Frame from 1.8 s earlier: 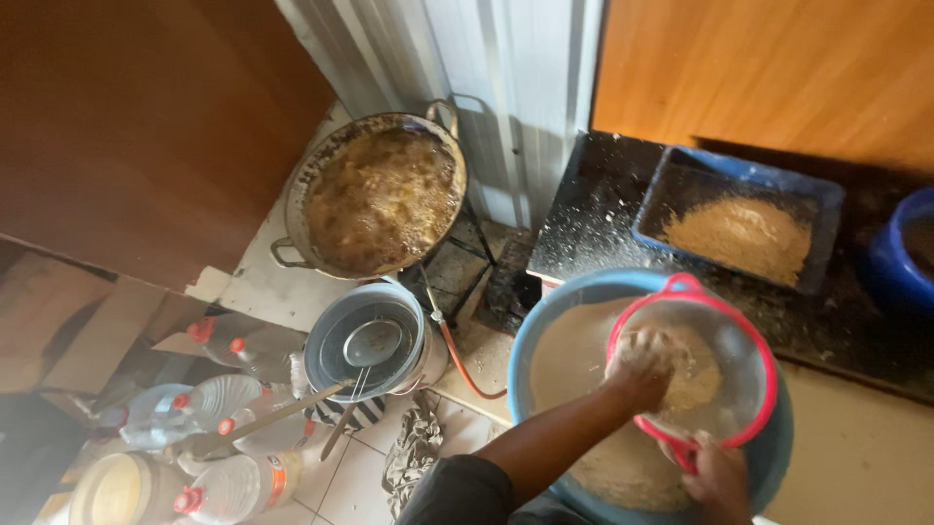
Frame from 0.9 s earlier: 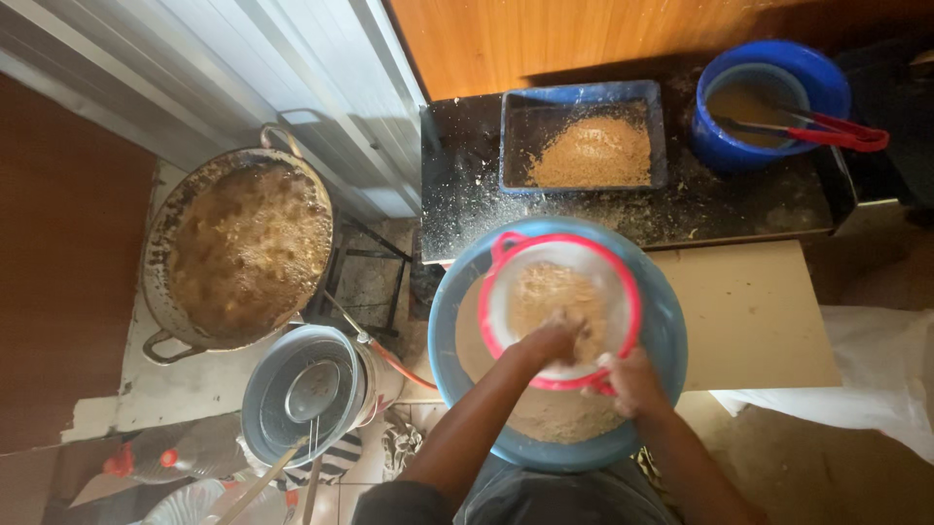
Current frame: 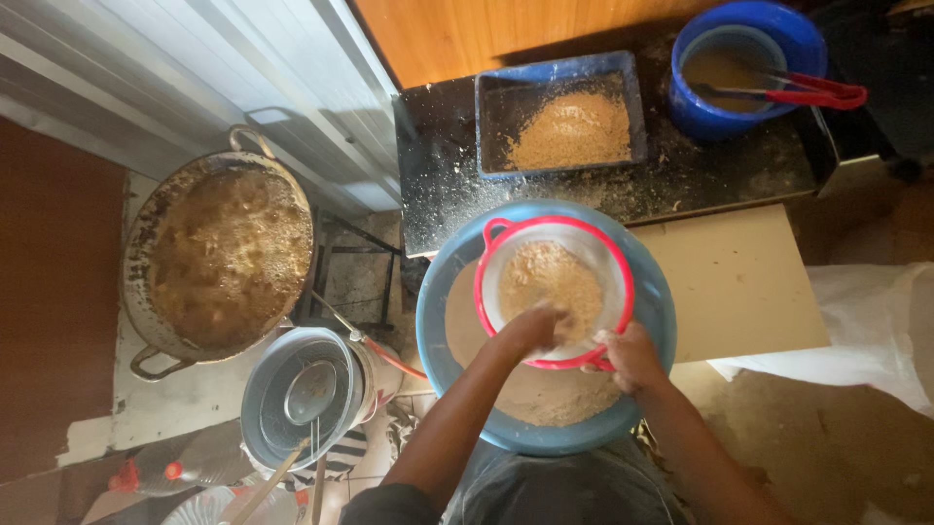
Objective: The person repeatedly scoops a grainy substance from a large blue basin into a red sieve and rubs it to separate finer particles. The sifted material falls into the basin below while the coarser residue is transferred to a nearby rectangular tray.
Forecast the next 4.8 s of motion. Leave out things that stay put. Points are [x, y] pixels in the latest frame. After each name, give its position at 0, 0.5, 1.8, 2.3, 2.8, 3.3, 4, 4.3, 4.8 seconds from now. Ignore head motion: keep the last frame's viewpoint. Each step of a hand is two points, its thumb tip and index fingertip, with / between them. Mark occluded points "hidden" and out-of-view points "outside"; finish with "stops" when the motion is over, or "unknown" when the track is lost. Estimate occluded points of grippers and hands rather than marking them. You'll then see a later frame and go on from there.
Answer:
red-rimmed plastic sieve: [555, 292] [543, 294] [555, 305] [544, 310] [547, 299] [529, 302] [530, 309] [561, 287] [558, 290]
left hand: [553, 326]/[556, 325] [512, 287]/[510, 277] [312, 253]/[288, 256] [568, 318]/[556, 271] [561, 306]/[540, 269] [553, 325]/[562, 319] [560, 310]/[569, 291] [549, 315]/[538, 319] [552, 322]/[548, 320]

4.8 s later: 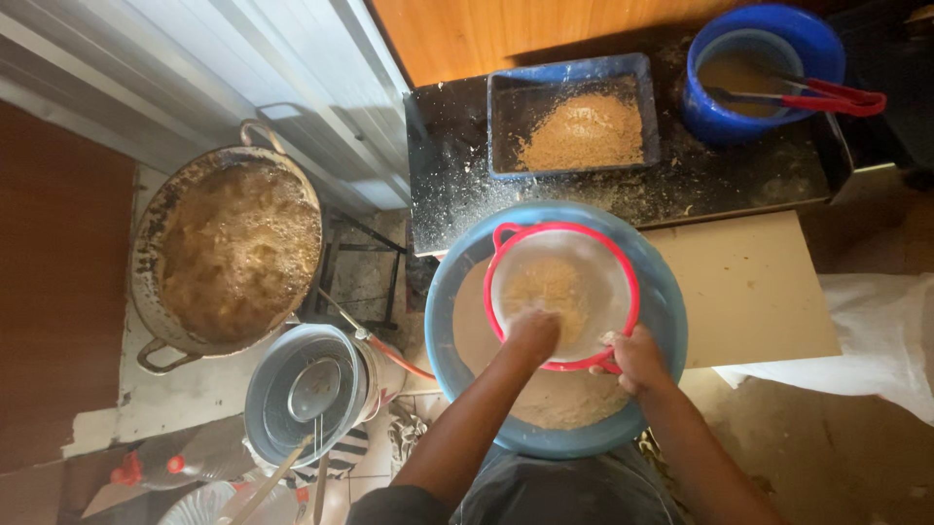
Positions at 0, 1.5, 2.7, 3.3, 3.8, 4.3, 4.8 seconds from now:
red-rimmed plastic sieve: [562, 296] [551, 301] [559, 268] [588, 118] [664, 120] [679, 255] [557, 285]
left hand: [554, 328]/[550, 325] [480, 292]/[472, 288] [466, 288]/[478, 281] [550, 364]/[536, 346] [553, 440]/[547, 440] [579, 331]/[575, 316] [515, 333]/[485, 326]
right hand: [597, 336]/[593, 320] [597, 340]/[595, 325] [613, 296]/[609, 278] [642, 146]/[633, 95] [705, 195]/[741, 139] [735, 308]/[773, 266] [623, 313]/[597, 265]

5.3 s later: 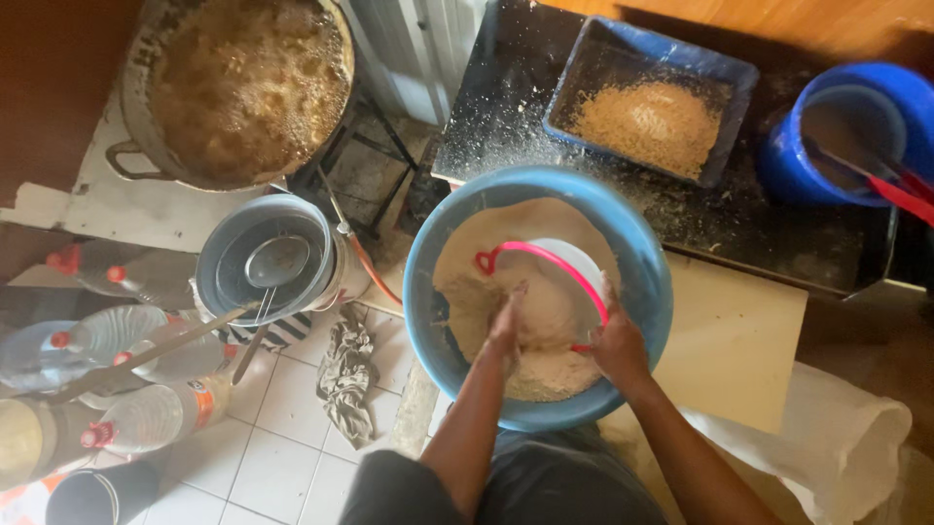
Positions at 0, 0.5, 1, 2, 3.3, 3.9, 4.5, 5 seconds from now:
red-rimmed plastic sieve: [546, 292] [552, 284] [560, 276] [549, 280] [559, 282] [581, 268] [574, 279] [544, 298]
left hand: [511, 286]/[511, 290] [548, 279]/[529, 287] [618, 317]/[575, 261] [584, 308]/[582, 296] [549, 292]/[555, 275] [560, 304]/[568, 288] [557, 299]/[570, 280] [586, 268]/[581, 255]
right hand: [596, 326]/[605, 271] [597, 324]/[608, 283] [592, 323]/[595, 315] [582, 322]/[581, 318] [589, 328]/[590, 307] [602, 329]/[597, 315] [608, 331]/[606, 311] [595, 333]/[594, 319]

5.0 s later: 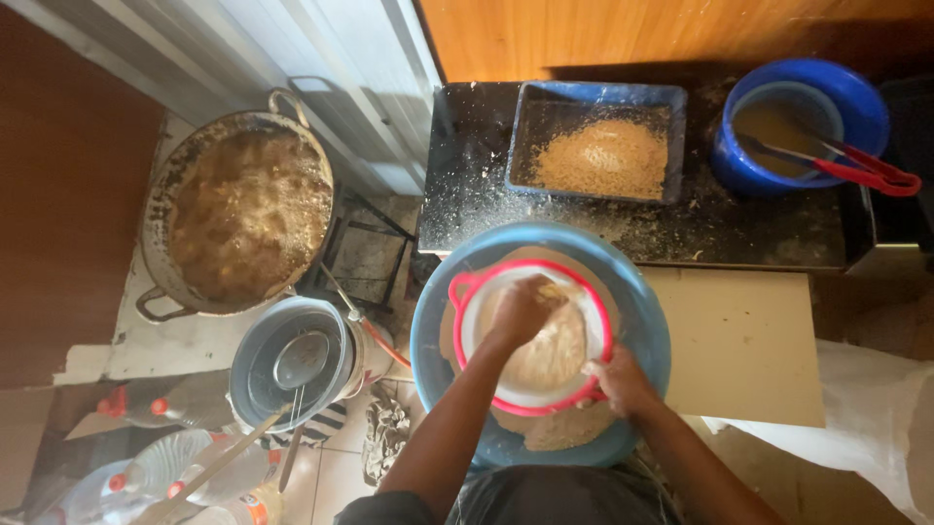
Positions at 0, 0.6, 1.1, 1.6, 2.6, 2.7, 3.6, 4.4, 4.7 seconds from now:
red-rimmed plastic sieve: [533, 337] [547, 317] [546, 312] [547, 319] [543, 325] [556, 302] [528, 327] [546, 320] [556, 305]
small flour-coated food piece: [552, 292] [536, 318] [539, 316] [449, 293] hidden hidden hidden hidden hidden
left hand: [557, 302]/[552, 291] [537, 300]/[542, 285] [541, 305]/[539, 277] [441, 268]/[431, 251] [549, 336]/[534, 299] [548, 341]/[548, 319] [547, 360]/[555, 341] [532, 346]/[540, 325] [547, 338]/[546, 315]

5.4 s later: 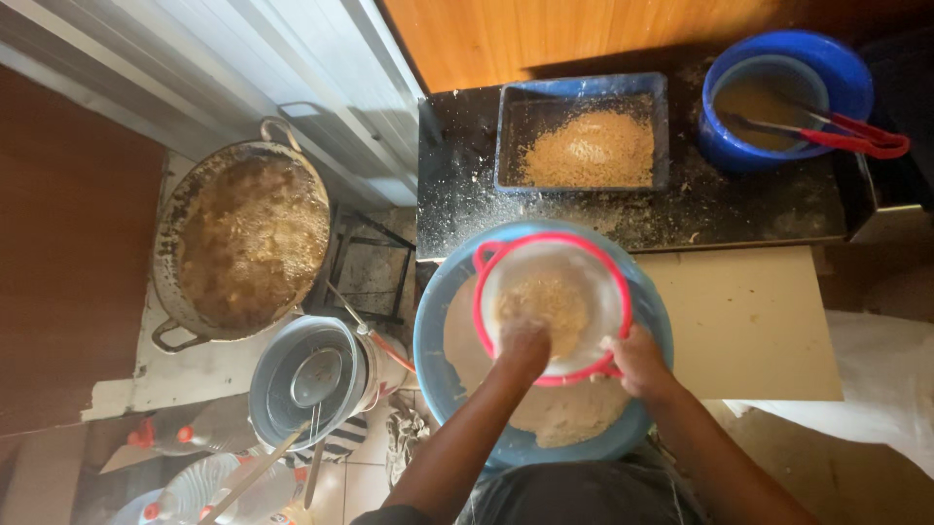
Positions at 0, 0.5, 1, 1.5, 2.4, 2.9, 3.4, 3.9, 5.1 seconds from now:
red-rimmed plastic sieve: [553, 308] [523, 340] [546, 303] [560, 296] [530, 318] [553, 305] [549, 303] [548, 309] [589, 134]
left hand: [546, 341]/[547, 308] [555, 331]/[555, 301] [544, 340]/[545, 329] [558, 333]/[536, 285] [559, 335]/[569, 313] [484, 305]/[458, 296] [476, 304]/[469, 299] [474, 296]/[476, 289] [554, 420]/[556, 421]
right hand: [594, 346]/[590, 336] [589, 357]/[584, 337] [590, 346]/[587, 329] [594, 351]/[587, 345] [589, 348]/[585, 335] [601, 340]/[598, 330] [602, 339]/[599, 323] [602, 338]/[599, 329] [639, 177]/[637, 124]

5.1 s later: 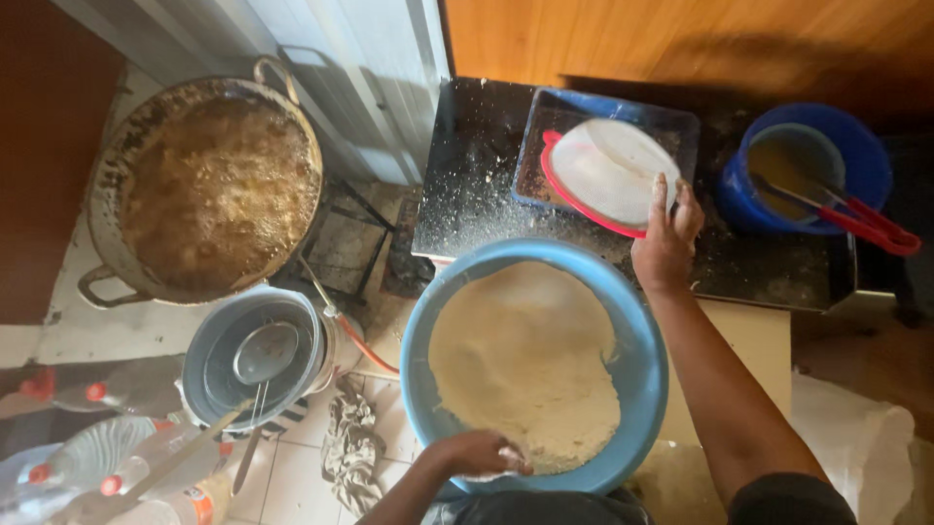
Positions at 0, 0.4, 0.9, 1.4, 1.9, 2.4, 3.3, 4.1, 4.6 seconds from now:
red-rimmed plastic sieve: [613, 176] [724, 183] [751, 329] [537, 354] [510, 363] [513, 369] [521, 340] [551, 330] [538, 330]
left hand: [523, 461]/[522, 459] [512, 453]/[512, 446] [593, 385]/[589, 354] [471, 378]/[449, 373] [492, 361]/[485, 369] [508, 375]/[495, 385] [521, 359]/[530, 339] [552, 383]/[543, 315] [531, 383]/[531, 353]
right hand: [652, 230]/[664, 179] [721, 258]/[780, 224] [746, 409]/[762, 393] [599, 393]/[579, 347] [567, 388]/[558, 332] [562, 392]/[560, 338] [557, 381]/[555, 372] [567, 399]/[562, 385] [567, 388]/[563, 376]

